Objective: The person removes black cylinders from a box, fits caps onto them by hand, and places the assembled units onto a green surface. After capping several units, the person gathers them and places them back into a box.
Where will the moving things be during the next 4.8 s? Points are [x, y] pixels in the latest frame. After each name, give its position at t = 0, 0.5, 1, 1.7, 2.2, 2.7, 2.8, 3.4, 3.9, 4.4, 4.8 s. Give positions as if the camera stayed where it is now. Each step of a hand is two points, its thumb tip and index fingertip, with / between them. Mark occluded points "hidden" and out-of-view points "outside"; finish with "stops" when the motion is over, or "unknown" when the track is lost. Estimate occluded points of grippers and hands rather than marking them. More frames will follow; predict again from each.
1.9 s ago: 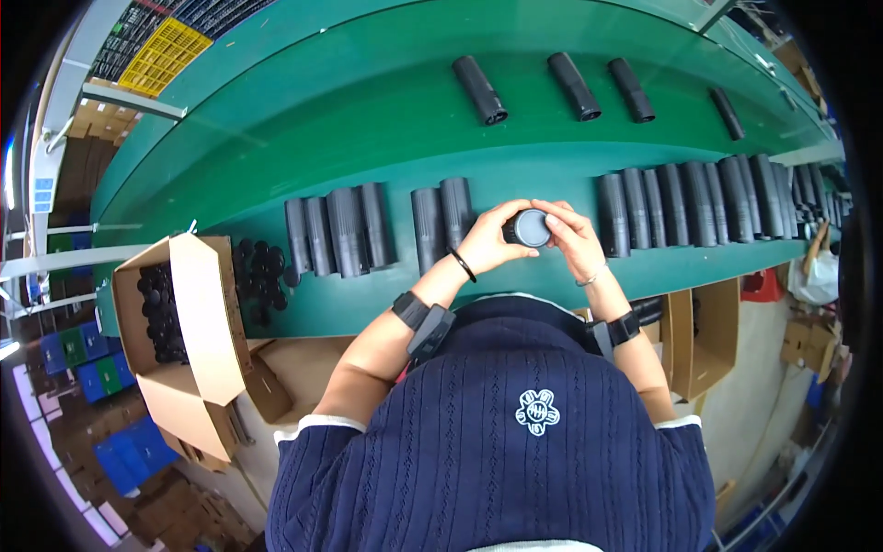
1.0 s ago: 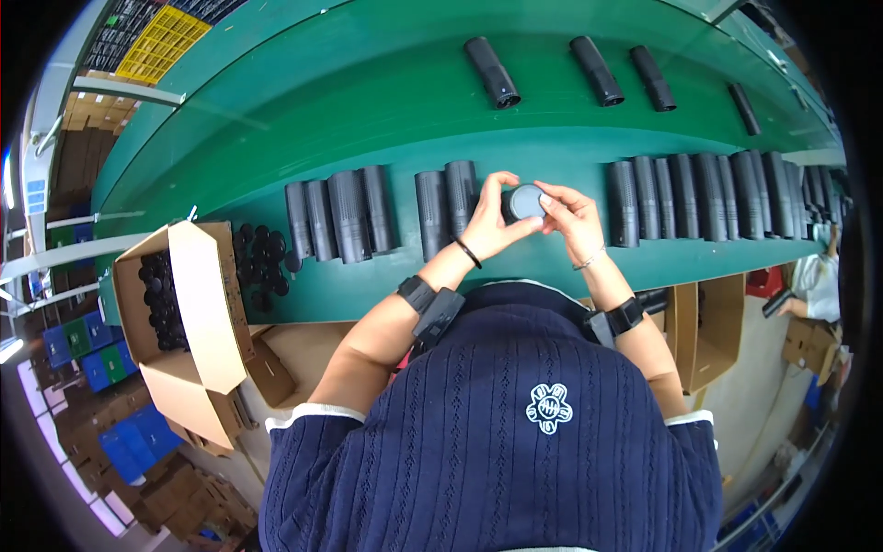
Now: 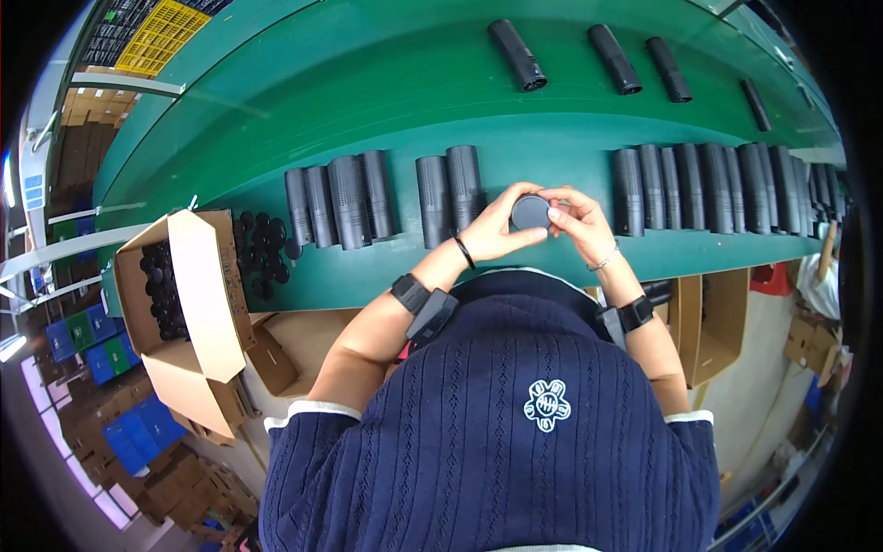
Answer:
black cylinder: [530, 213] [506, 172] [459, 56] stops
black cylinder: [465, 186] [465, 186] [474, 197] [472, 190] [466, 200] [488, 186] [466, 140] [406, 65] stops
black cylinder: [435, 201] [435, 201] [435, 201] [435, 201] [435, 201] [435, 201] [435, 200] [447, 186] [462, 198] [455, 209] [466, 191]
left hand: [541, 239]/[539, 191] [459, 138]/[478, 134] [499, 207]/[491, 161] [498, 205]/[489, 175] [480, 201]/[477, 165] [506, 218]/[482, 147] [466, 184]/[420, 147] [461, 205]/[438, 161] [481, 218]/[461, 176] [445, 208]/[448, 180] [451, 228]/[439, 172]
right hand: [551, 210]/[540, 198] [526, 218]/[525, 164] [486, 94]/[479, 73] [502, 177]/[493, 169] [512, 246]/[503, 196] [510, 223]/[497, 172] [493, 179]/[490, 133] [444, 109]/[441, 106] [476, 192]/[462, 175] [475, 200]/[465, 171] [493, 202]/[478, 166]

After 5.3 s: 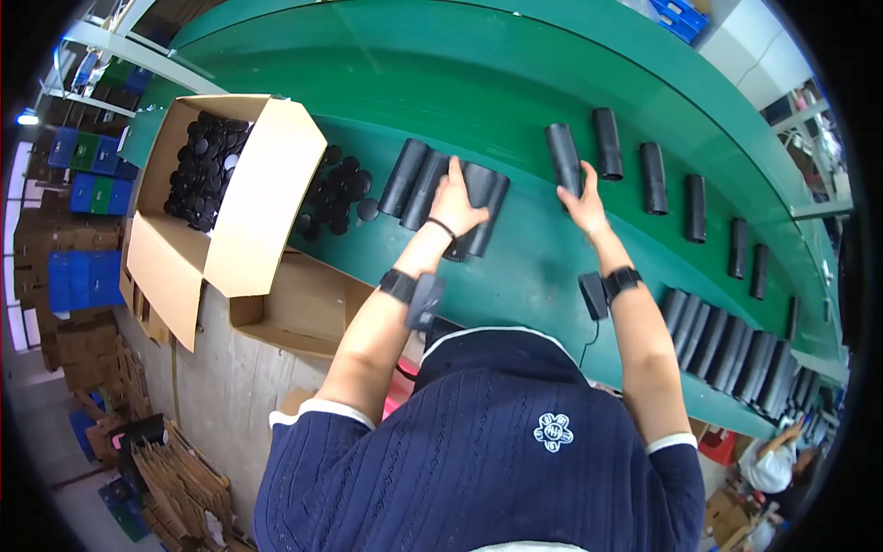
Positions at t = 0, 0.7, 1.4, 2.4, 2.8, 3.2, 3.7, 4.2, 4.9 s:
black cylinder: [564, 160] [625, 154] stops
black cylinder: [469, 207] [535, 262] hidden [538, 254] [540, 254] [526, 271] [531, 261] [531, 258] [525, 264]
left hand: [481, 211]/[451, 156] [538, 286]/[543, 241] [510, 250]/[510, 229] [539, 276]/[548, 229] [541, 283]/[548, 243] [539, 292]/[545, 258] [532, 289]/[540, 250] [533, 273]/[546, 240] [521, 296]/[529, 251]
right hand: [561, 191]/[587, 161] [557, 256]/[550, 246] [635, 261]/[641, 252] [556, 264]/[564, 244] [536, 279]/[558, 245] [536, 284]/[555, 251] [527, 281]/[549, 245] [545, 273]/[546, 248] [515, 292]/[539, 255]

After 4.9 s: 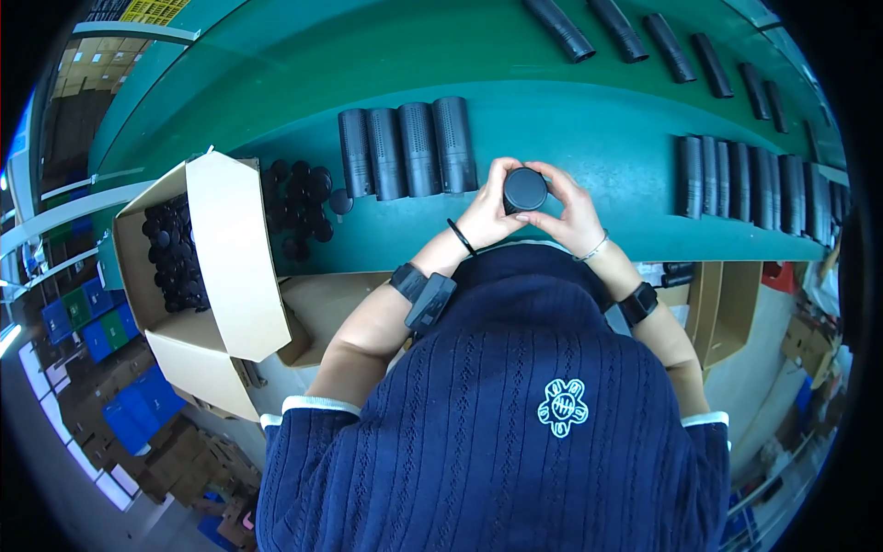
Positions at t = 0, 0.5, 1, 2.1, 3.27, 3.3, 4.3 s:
black cylinder: [523, 190] [526, 181] [528, 182] [544, 0] stops
black cylinder: [455, 144] [455, 144] [455, 144] [480, 145] [434, 80] [437, 81] [474, 123]
left hand: [535, 216]/[520, 166] [537, 206]/[528, 161] [541, 212]/[527, 166] [491, 174]/[488, 123] [443, 95]/[405, 78] [443, 93]/[404, 74] [497, 157]/[480, 106]
right hand: [526, 216]/[532, 166] [522, 207]/[531, 153] [524, 216]/[534, 160] [501, 118]/[491, 120] [473, 116]/[474, 67] [473, 119]/[475, 69] [498, 142]/[489, 109]

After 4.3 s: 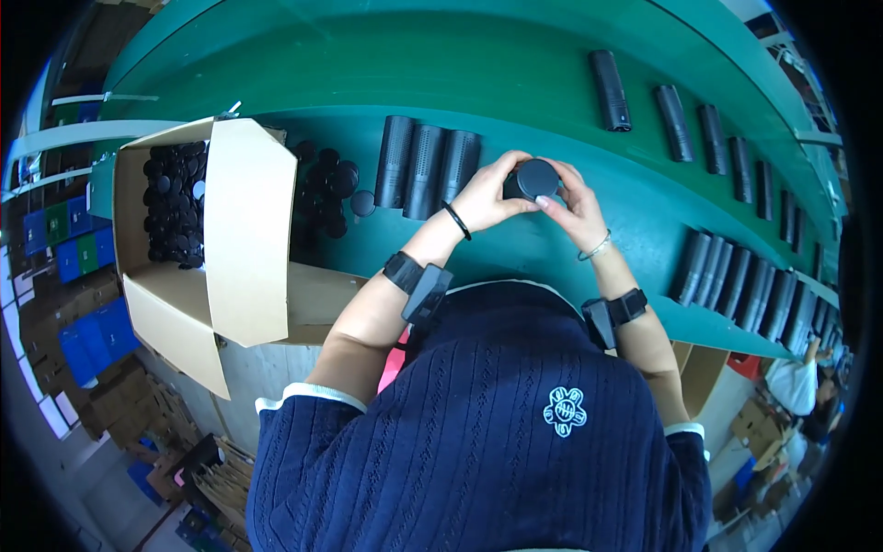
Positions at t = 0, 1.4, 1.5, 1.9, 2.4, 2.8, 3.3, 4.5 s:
black cylinder: [531, 182] [536, 212] [535, 211] [538, 176] [576, 69] [600, 83] stops
black cylinder: [458, 168] [458, 168] [458, 168] [458, 168] [491, 181] [525, 195] [523, 191] [517, 198]
left hand: [536, 214]/[536, 160] [539, 229]/[532, 180] [537, 225]/[532, 180] [541, 167]/[524, 135] [496, 184]/[489, 139] [539, 225]/[531, 175] [537, 215]/[527, 168] [533, 217]/[520, 167]
right hand: [543, 202]/[542, 166] [523, 235]/[542, 177] [521, 233]/[539, 178] [532, 226]/[548, 158] [574, 103]/[584, 83] [545, 191]/[538, 175] [546, 183]/[533, 169] [534, 185]/[524, 174]

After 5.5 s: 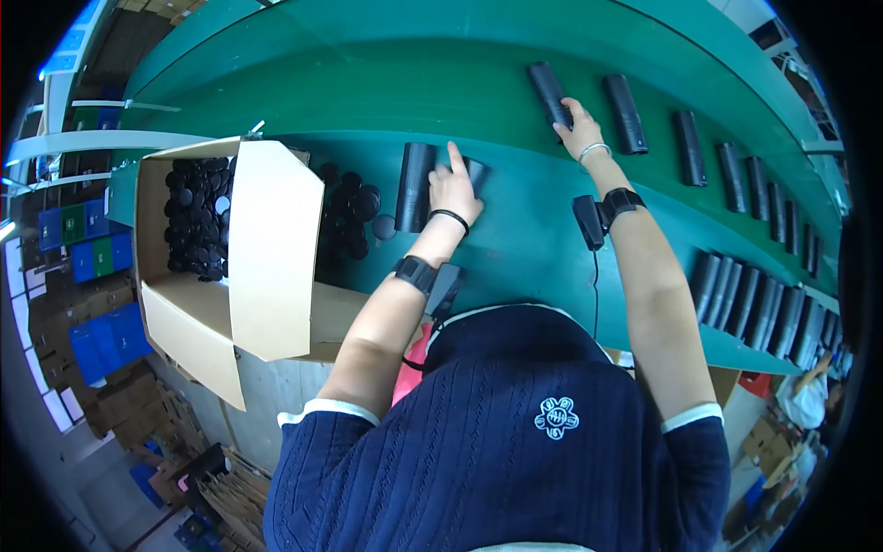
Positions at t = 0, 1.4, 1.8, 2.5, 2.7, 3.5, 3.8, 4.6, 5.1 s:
black cylinder: [549, 97] [573, 113] stops
black cylinder: [465, 186] [525, 219] [526, 223] [528, 87] [556, 91] stops
black cylinder: [414, 186] [414, 186] [414, 186] [441, 183] [452, 193] [460, 204] [466, 227] [478, 194] [431, 86]
left hand: [474, 202]/[446, 145] [536, 221]/[531, 191] [537, 249]/[527, 201] [458, 190]/[438, 147] [473, 215]/[458, 170] [473, 224]/[472, 176] [479, 236]/[482, 195] [503, 203]/[496, 167] [450, 85]/[417, 70]
right hand: [556, 117]/[570, 98] [542, 214]/[533, 190] [546, 230]/[536, 198] [537, 112]/[538, 85] [498, 142]/[489, 144] [498, 194]/[490, 186] [498, 213]/[492, 204] [506, 181]/[504, 175] [592, 241]/[586, 228]

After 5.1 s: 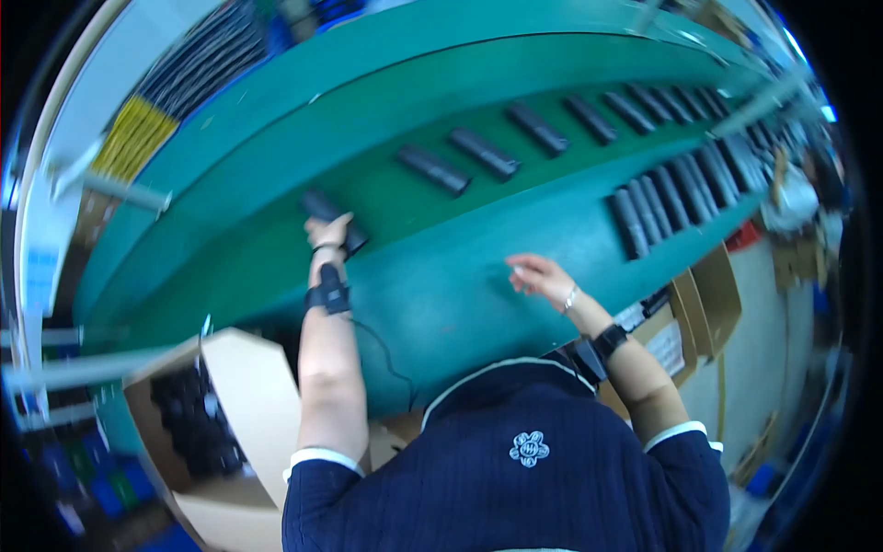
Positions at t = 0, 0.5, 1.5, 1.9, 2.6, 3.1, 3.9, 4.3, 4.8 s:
black cylinder: [335, 224] [356, 212] hidden hidden hidden hidden hidden hidden hidden
bunch of black cylinders: hidden hidden [658, 391] [653, 394] [665, 384] [674, 306] [664, 295] stops
left hand: [349, 214]/[319, 214] [419, 219]/[408, 199] [655, 353]/[653, 355] [648, 375]/[643, 374] [655, 379]/[649, 380] [670, 297]/[663, 295] [666, 281]/[647, 274] [672, 282]/[653, 283] [665, 282]/[647, 283]
right hand: [518, 269]/[509, 262] [594, 449]/[592, 451] [637, 416]/[636, 415] [648, 402]/[649, 409] [651, 395]/[646, 392] [670, 313]/[665, 312] [662, 304]/[664, 310] [664, 312]/[663, 314] [670, 306]/[665, 301]

